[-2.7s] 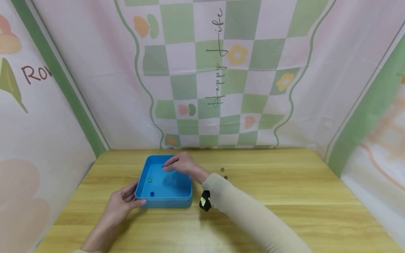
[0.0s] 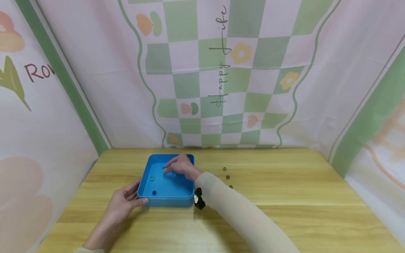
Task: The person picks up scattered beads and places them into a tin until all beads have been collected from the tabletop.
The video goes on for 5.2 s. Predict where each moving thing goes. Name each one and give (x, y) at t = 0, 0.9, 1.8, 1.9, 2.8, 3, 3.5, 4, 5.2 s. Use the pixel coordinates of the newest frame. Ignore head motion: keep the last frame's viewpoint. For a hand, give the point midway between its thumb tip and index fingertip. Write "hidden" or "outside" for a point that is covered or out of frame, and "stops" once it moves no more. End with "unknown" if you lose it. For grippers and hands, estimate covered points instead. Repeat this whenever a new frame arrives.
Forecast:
dark blue glass bead: (164, 169) (153, 176) stops
right hand: (173, 168) (175, 161) (198, 160) (202, 160) (229, 166) (232, 169) (237, 176) (239, 182) (238, 187)

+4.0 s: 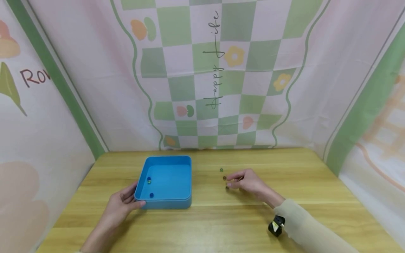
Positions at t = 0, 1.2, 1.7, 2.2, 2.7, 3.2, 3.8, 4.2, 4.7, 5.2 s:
olive glass bead: (227, 188) (227, 188) (226, 188) (225, 187) (225, 183) (224, 181) (218, 179) (216, 177) (209, 172) (203, 170)
right hand: (236, 183) (235, 188) (235, 189) (234, 187) (234, 184) (233, 183) (227, 180) (225, 178) (219, 174) (212, 171)

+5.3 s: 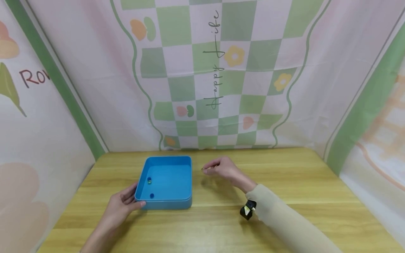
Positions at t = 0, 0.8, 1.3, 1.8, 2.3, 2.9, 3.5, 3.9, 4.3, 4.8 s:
olive glass bead: (202, 169) (193, 166) (186, 165) (180, 164) (174, 164) (168, 165) (163, 167) (161, 168) (160, 170) (159, 172)
right hand: (212, 171) (202, 167) (195, 165) (189, 164) (184, 164) (177, 164) (173, 166) (171, 168) (170, 170) (168, 172)

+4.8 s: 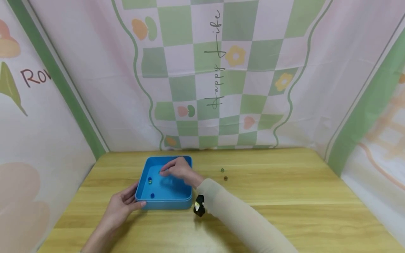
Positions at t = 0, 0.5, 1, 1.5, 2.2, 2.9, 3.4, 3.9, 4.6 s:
olive glass bead: (160, 172) (161, 173) (161, 173) (161, 173) (156, 188) stops
right hand: (169, 172) (170, 174) (171, 173) (170, 172) (176, 159) (221, 162) (232, 173) (233, 177) (233, 178)

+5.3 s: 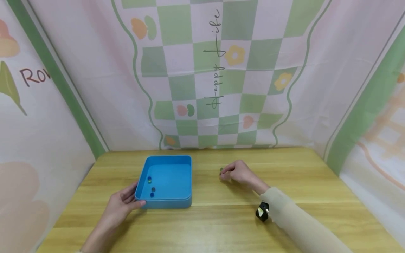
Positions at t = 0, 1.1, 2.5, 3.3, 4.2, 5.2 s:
brown glass bead: (220, 174) (205, 165) (177, 164) (166, 167) (161, 171) (160, 171)
right hand: (229, 175) (214, 166) (187, 165) (175, 168) (171, 170) (171, 171)

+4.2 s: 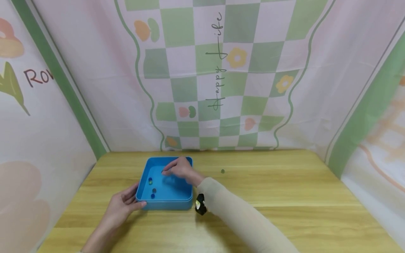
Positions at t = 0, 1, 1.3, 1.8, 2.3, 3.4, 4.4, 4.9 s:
brown glass bead: (163, 172) (162, 172) (161, 189) (161, 189) (161, 189) hidden hidden hidden
right hand: (171, 172) (172, 172) (173, 167) (194, 157) (217, 158) (231, 169) stops

